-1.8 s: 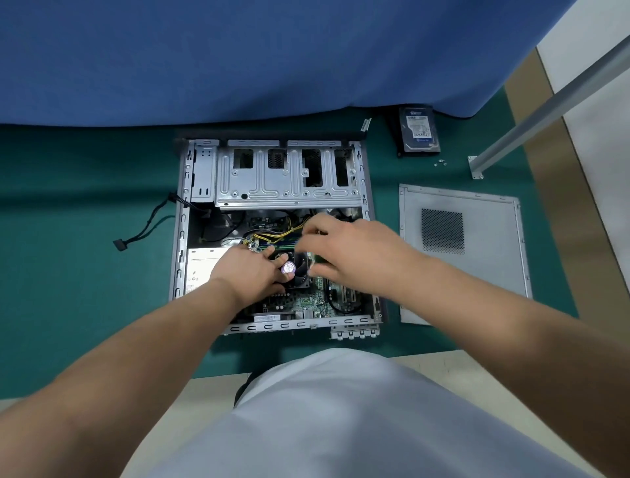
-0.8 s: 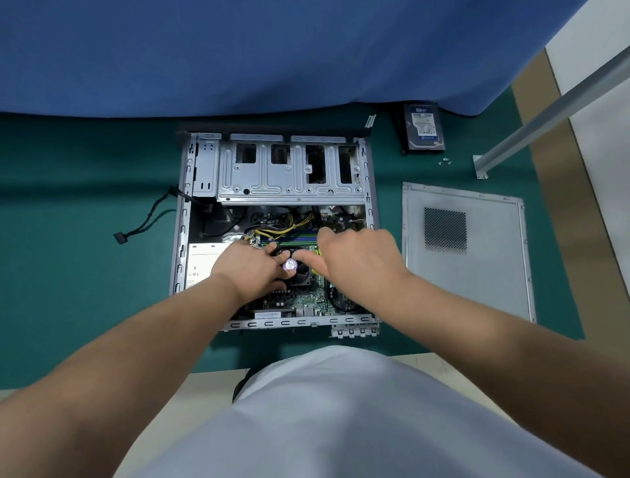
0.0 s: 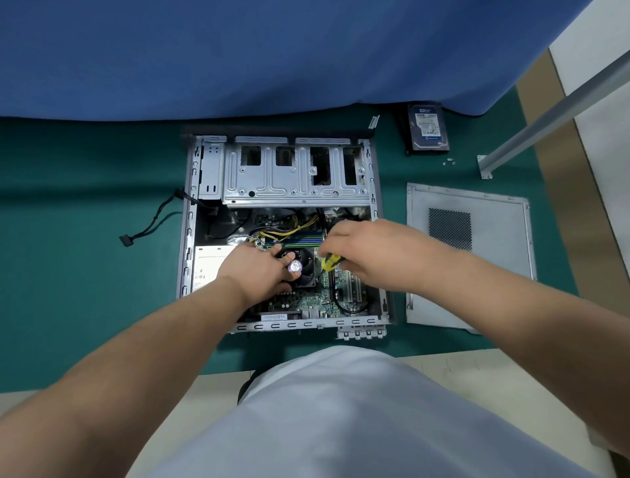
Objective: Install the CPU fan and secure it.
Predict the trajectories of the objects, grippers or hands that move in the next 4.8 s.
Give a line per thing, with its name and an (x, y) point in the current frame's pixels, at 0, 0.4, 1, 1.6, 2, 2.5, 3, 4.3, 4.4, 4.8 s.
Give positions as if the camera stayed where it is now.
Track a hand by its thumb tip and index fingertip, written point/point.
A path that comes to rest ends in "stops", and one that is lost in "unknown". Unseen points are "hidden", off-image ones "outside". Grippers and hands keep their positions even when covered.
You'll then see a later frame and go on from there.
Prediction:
yellow and green screwdriver: (330, 262) (339, 267) (337, 226) (280, 234) (278, 235) (269, 244) (267, 242) (263, 241) (264, 235) (262, 242)
left hand: (296, 281)/(304, 267) (297, 281)/(304, 267) (322, 290)/(313, 273) (335, 301)/(312, 276) (335, 304)/(312, 279) (335, 305)/(314, 277) (336, 305)/(315, 278) (330, 304)/(314, 278) stops
right hand: (340, 264)/(320, 251) (338, 254)/(354, 238) (332, 222)/(338, 204) (274, 226)/(279, 212) (272, 227)/(277, 213) (267, 245)/(259, 230) (246, 229)/(285, 220) (245, 229)/(276, 225) (258, 243)/(257, 223) (242, 221)/(286, 224)

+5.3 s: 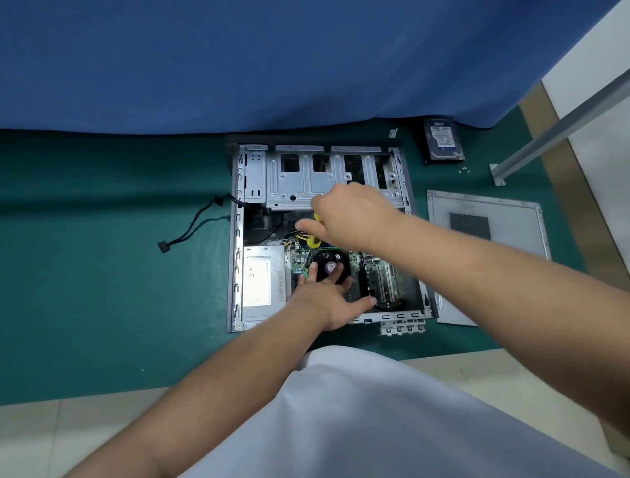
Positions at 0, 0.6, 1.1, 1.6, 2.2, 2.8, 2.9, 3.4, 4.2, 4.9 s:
yellow and green screwdriver: (314, 239) (314, 238) (314, 234) (314, 236) (317, 234) (315, 239) (313, 241) (310, 238) (316, 240) (348, 242)
left hand: (373, 299)/(349, 278) (371, 299)/(349, 278) (369, 298)/(349, 278) (370, 299)/(349, 279) (369, 298)/(349, 278) (369, 299)/(349, 278) (368, 299)/(349, 278) (368, 299)/(349, 278) (368, 299)/(349, 278) (297, 272)/(305, 256)
right hand: (302, 220)/(332, 223) (301, 217)/(335, 222) (304, 217)/(323, 211) (311, 231)/(314, 220) (318, 223)/(315, 219) (309, 224)/(317, 217) (299, 218)/(329, 219) (307, 225)/(327, 216) (301, 219)/(328, 212) (350, 235)/(358, 221)

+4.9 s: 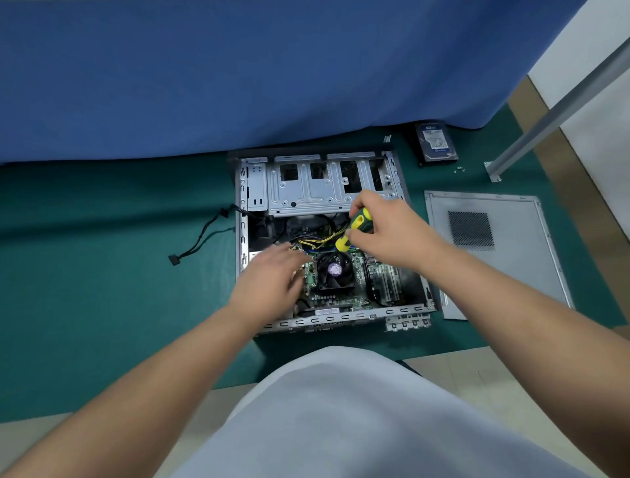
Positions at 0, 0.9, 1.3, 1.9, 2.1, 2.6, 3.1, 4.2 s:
yellow and green screwdriver: (346, 239) (334, 257) (325, 266) (316, 257) (317, 263) (309, 256) (309, 272) (310, 261)
left hand: (301, 272)/(307, 257) (278, 269)/(276, 246) (282, 276)/(282, 248) (279, 299)/(280, 264) stops
right hand: (348, 232)/(354, 218) (336, 250)/(340, 238) (325, 265)/(319, 250) (305, 263)/(312, 239) (327, 258)/(306, 250) (298, 264)/(312, 241) (291, 262)/(315, 241) (296, 258)/(315, 245)

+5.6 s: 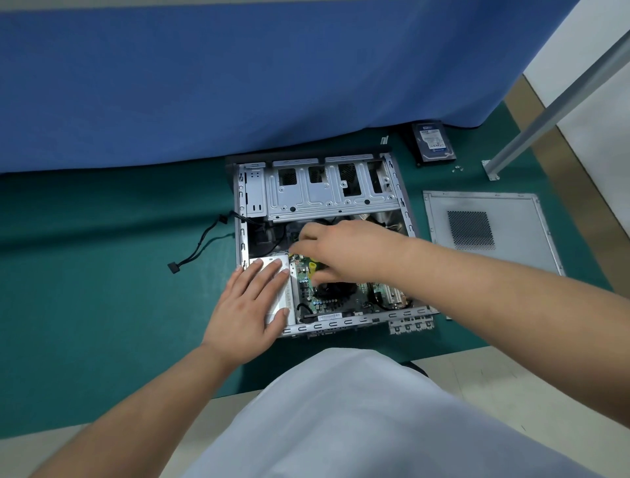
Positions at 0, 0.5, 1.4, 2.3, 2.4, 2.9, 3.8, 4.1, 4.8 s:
yellow and green screwdriver: (315, 267) (317, 267) (322, 266) (423, 210) (440, 192) (420, 234) (419, 195) (419, 195) hidden
left hand: (283, 306)/(282, 270) (283, 306)/(282, 271) (284, 306)/(284, 271) (421, 194)/(427, 190) (408, 186)/(413, 182) (354, 197)/(338, 170) (281, 227)/(287, 206) (274, 236)/(276, 212) (271, 235)/(276, 219)
right hand: (308, 274)/(298, 250) (303, 267)/(317, 246) (311, 265)/(322, 249) (412, 220)/(417, 222) (430, 207)/(434, 208) (422, 250)/(429, 250) (417, 215)/(416, 210) (326, 252)/(322, 245) (321, 245)/(316, 246)

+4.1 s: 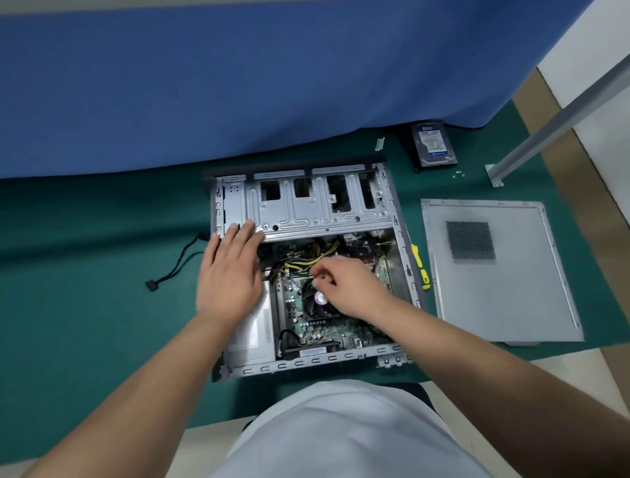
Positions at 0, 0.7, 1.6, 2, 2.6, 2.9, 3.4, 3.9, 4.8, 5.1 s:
CPU fan cable with connector: (311, 277) (302, 268) (283, 267) (282, 264) (278, 267) (277, 267) (278, 266) (285, 277) stops
left hand: (254, 261)/(257, 233) (249, 260)/(256, 240) (274, 269)/(275, 263) (276, 268)/(276, 263) (274, 269)/(274, 260) (275, 270)/(274, 260) (275, 267)/(273, 258) (253, 256)/(256, 230) (247, 256)/(257, 229) (247, 255)/(257, 230)
right hand: (311, 277)/(307, 269) (306, 268)/(301, 268) (288, 264)/(285, 263) (282, 265)/(284, 266) (279, 269)/(281, 265) (278, 267)/(279, 264) (282, 264)/(281, 264) (282, 274)/(284, 274) (287, 279)/(286, 280) (287, 278)/(287, 279)

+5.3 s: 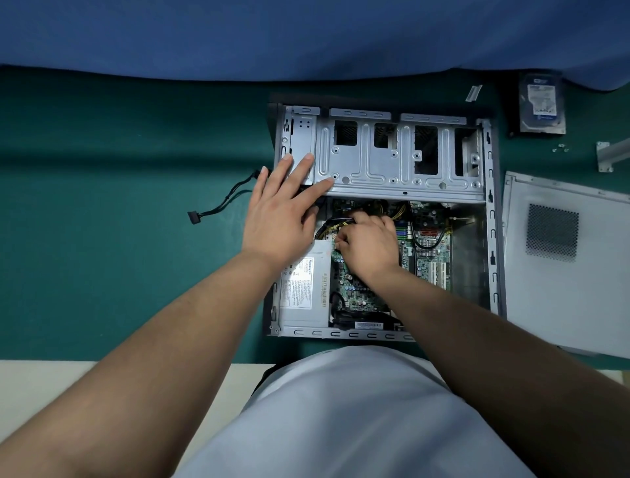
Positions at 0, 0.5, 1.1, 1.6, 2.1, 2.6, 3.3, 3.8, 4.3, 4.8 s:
left hand: (310, 207)/(325, 179) (311, 207)/(325, 179) (311, 207)/(324, 179) (312, 207)/(326, 179) (337, 240)/(354, 219) (377, 280)/(397, 235) (389, 264)/(387, 237) (329, 233)/(344, 235) (328, 241)/(337, 239) (337, 254)/(337, 245)
right hand: (342, 239)/(340, 239) (342, 241)/(339, 239) (345, 239)/(341, 235) (362, 244)/(358, 228) (441, 257)/(440, 252) (446, 255)/(446, 257) (448, 255)/(448, 259) (449, 255)/(448, 261) (449, 255)/(449, 261) (448, 267)/(450, 267)

